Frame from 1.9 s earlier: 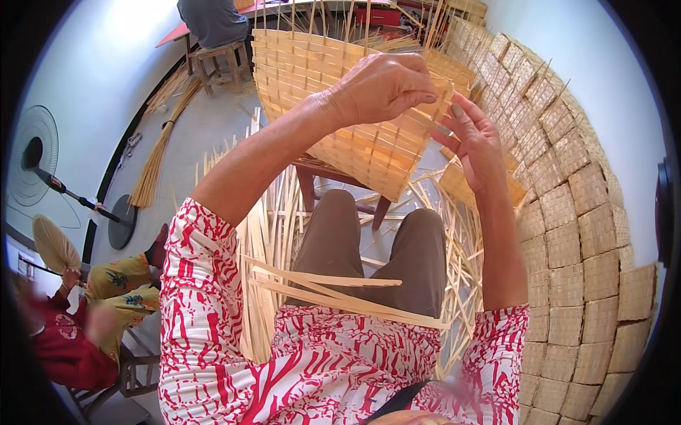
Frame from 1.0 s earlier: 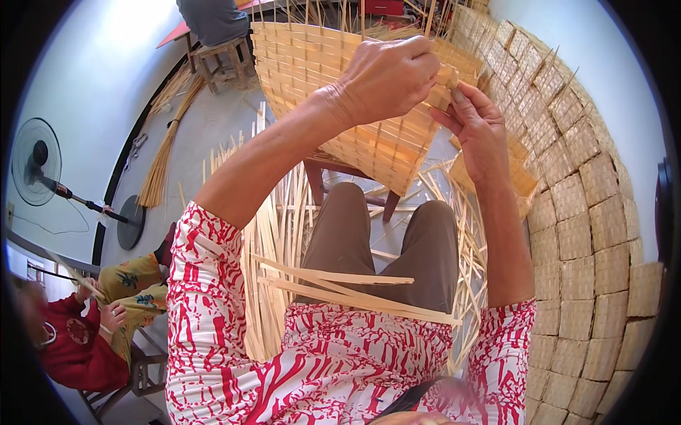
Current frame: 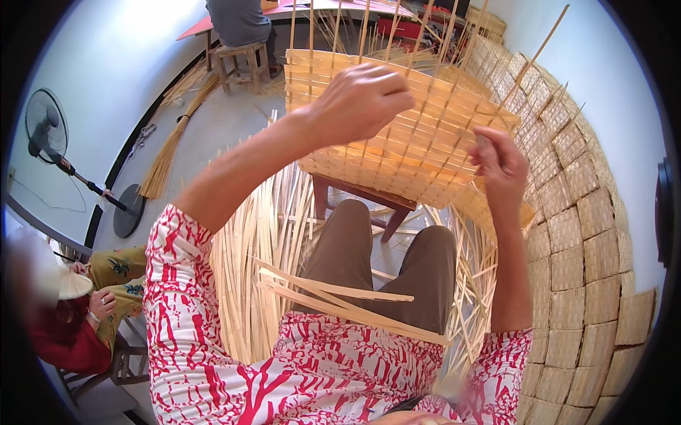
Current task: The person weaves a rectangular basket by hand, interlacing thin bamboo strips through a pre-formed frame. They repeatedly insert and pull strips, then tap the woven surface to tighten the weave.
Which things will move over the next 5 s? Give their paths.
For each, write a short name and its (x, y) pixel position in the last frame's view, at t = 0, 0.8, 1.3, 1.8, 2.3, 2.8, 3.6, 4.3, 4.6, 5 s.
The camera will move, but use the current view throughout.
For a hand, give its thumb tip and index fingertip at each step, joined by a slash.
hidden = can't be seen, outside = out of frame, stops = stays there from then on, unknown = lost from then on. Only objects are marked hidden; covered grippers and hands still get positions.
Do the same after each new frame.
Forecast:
woven rectangular bamboo basket: (399, 132) (398, 131) (394, 139) (401, 137) (391, 128) (383, 128) (394, 122) (391, 130) (400, 125) (394, 131)
left hand: (400, 108)/(407, 104) (442, 85)/(440, 81) (436, 83)/(429, 76) (431, 93)/(428, 77) (387, 99)/(386, 92) (379, 93)/(379, 91) (397, 84)/(399, 73) (393, 107)/(403, 97) (405, 79)/(404, 73) (410, 65)/(404, 83)
right hand: (483, 139)/(483, 123) (443, 80)/(433, 89) (445, 85)/(438, 90) (443, 79)/(435, 84) (443, 79)/(441, 88) (442, 79)/(437, 72) (416, 83)/(411, 77) (423, 91)/(427, 87) (426, 86)/(428, 82) (416, 85)/(420, 72)

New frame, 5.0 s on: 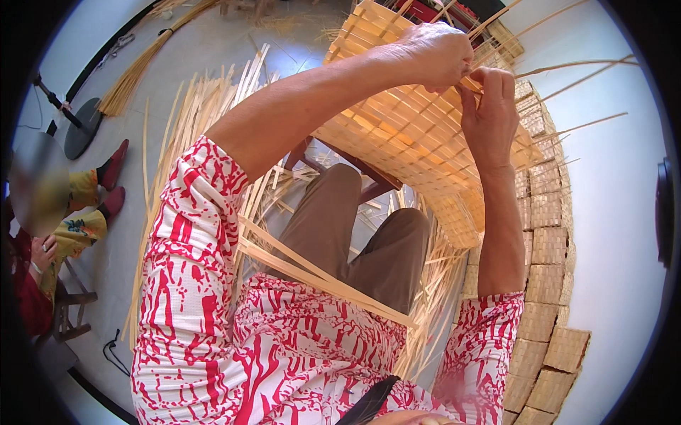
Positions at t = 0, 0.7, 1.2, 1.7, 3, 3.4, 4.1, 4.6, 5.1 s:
left hand: (463, 63)/(448, 75) (466, 68)/(459, 71) (467, 71)/(464, 74) (461, 62)/(452, 66) (475, 120)/(473, 110) (478, 122)/(481, 113) (471, 99)/(474, 92) (462, 88)/(458, 81) (453, 89)/(455, 87)
right hand: (460, 83)/(472, 75) (486, 64)/(480, 55) (485, 74)/(476, 63) (500, 110)/(492, 82) (479, 130)/(477, 115) (476, 135)/(483, 108) (503, 123)/(512, 104) (487, 103)/(486, 113) (485, 106)/(483, 115)

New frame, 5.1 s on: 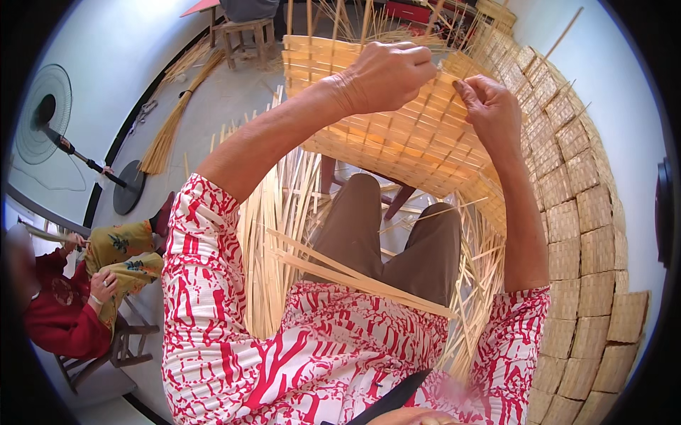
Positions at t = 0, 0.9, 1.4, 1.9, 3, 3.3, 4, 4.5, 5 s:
woven rectangular bamboo basket: (396, 117) (396, 111) (391, 116) (392, 117) (374, 110) (371, 107) (360, 116) stops
left hand: (418, 77)/(418, 75) (411, 72)/(397, 36) (356, 55)/(357, 46) (375, 53)/(371, 49) (313, 78)/(313, 73) (316, 76)/(312, 73) (308, 90)/(320, 83) (315, 70)/(311, 66) (303, 80)/(301, 76)
right hand: (456, 82)/(462, 91) (467, 78)/(470, 78) (410, 81)/(404, 61) (375, 50)/(369, 58) (364, 41)/(358, 37) (332, 61)/(331, 58) (343, 72)/(342, 68) (340, 68)/(343, 64) (342, 64)/(346, 60)

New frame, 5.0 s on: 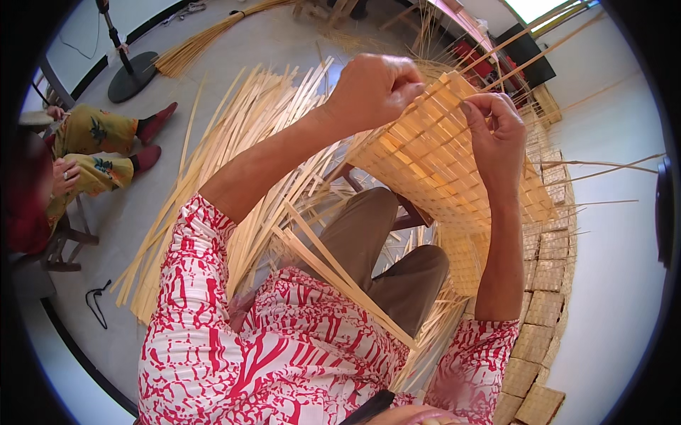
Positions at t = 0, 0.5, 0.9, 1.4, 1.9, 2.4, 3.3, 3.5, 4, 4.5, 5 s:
woven rectangular bamboo basket: (449, 155) (450, 155) (451, 156) (448, 159) (447, 155) (445, 155) (458, 146) (458, 148) (464, 154) (455, 151) (465, 159)
left hand: (418, 89)/(415, 82) (453, 105)/(450, 103) (454, 110)/(453, 108) (440, 105)/(439, 102) (434, 94)/(434, 93) (437, 110)/(433, 105) (460, 97)/(458, 92) (461, 97)/(459, 93) (458, 92)/(460, 91) (456, 85)/(456, 84) (448, 84)/(449, 79)
right hand: (465, 104)/(469, 103) (462, 103)/(463, 104) (462, 104)/(463, 104) (465, 111)/(466, 110) (466, 107)/(471, 105) (460, 108)/(466, 105) (480, 94)/(478, 82) (480, 97)/(478, 84) (479, 99)/(475, 86) (499, 140)/(496, 130) (476, 138)/(470, 132)

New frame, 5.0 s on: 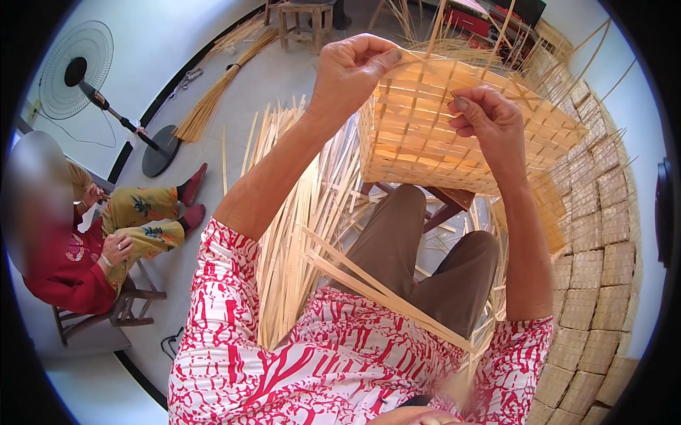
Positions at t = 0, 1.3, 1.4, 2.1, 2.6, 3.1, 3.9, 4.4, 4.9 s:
woven rectangular bamboo basket: (458, 125) (461, 127) (462, 127) (463, 150) (474, 146) (461, 160) (476, 146) (487, 149) (486, 150)
left hand: (398, 57)/(399, 51) (456, 104)/(455, 98) (458, 103)/(457, 97) (441, 117)/(449, 114) (468, 91)/(468, 88) (475, 117)/(476, 115) (472, 108)/(475, 101) (458, 95)/(467, 86) (449, 93)/(442, 87)
right hand: (460, 97)/(454, 94) (477, 124)/(477, 106) (473, 124)/(474, 104) (484, 139)/(466, 118) (470, 143)/(473, 105) (507, 126)/(501, 108) (506, 148)/(505, 134) (498, 94)/(504, 105) (493, 98)/(500, 111)

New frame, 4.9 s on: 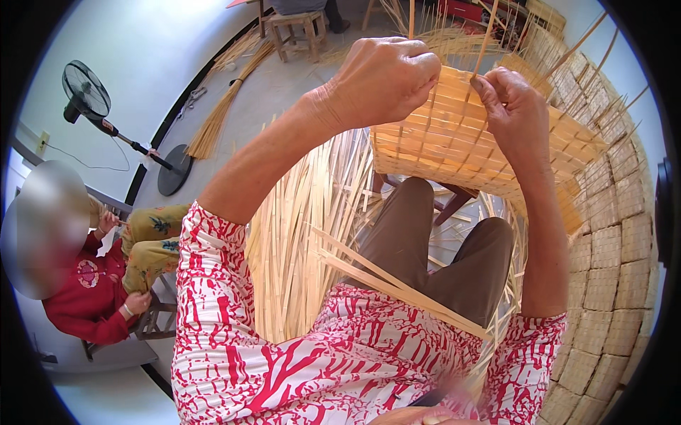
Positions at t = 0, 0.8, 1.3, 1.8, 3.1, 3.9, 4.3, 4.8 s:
woven rectangular bamboo basket: (473, 130) (474, 139) (469, 134) (464, 134) (452, 124) (452, 124) (476, 102) (422, 97)
left hand: (430, 79)/(421, 74) (412, 94)/(420, 89) (414, 82)/(410, 65) (414, 86)/(407, 78) outside/(480, 424) (338, 101)/(342, 84) (367, 119)/(388, 90) (413, 162)/(405, 131)
right hand: (476, 78)/(487, 90) (473, 86)/(485, 98) (480, 89)/(486, 96) (480, 91)/(487, 96) (483, 278)/(482, 264) (489, 265)/(485, 257) (504, 196)/(511, 175) (508, 140)/(510, 126)

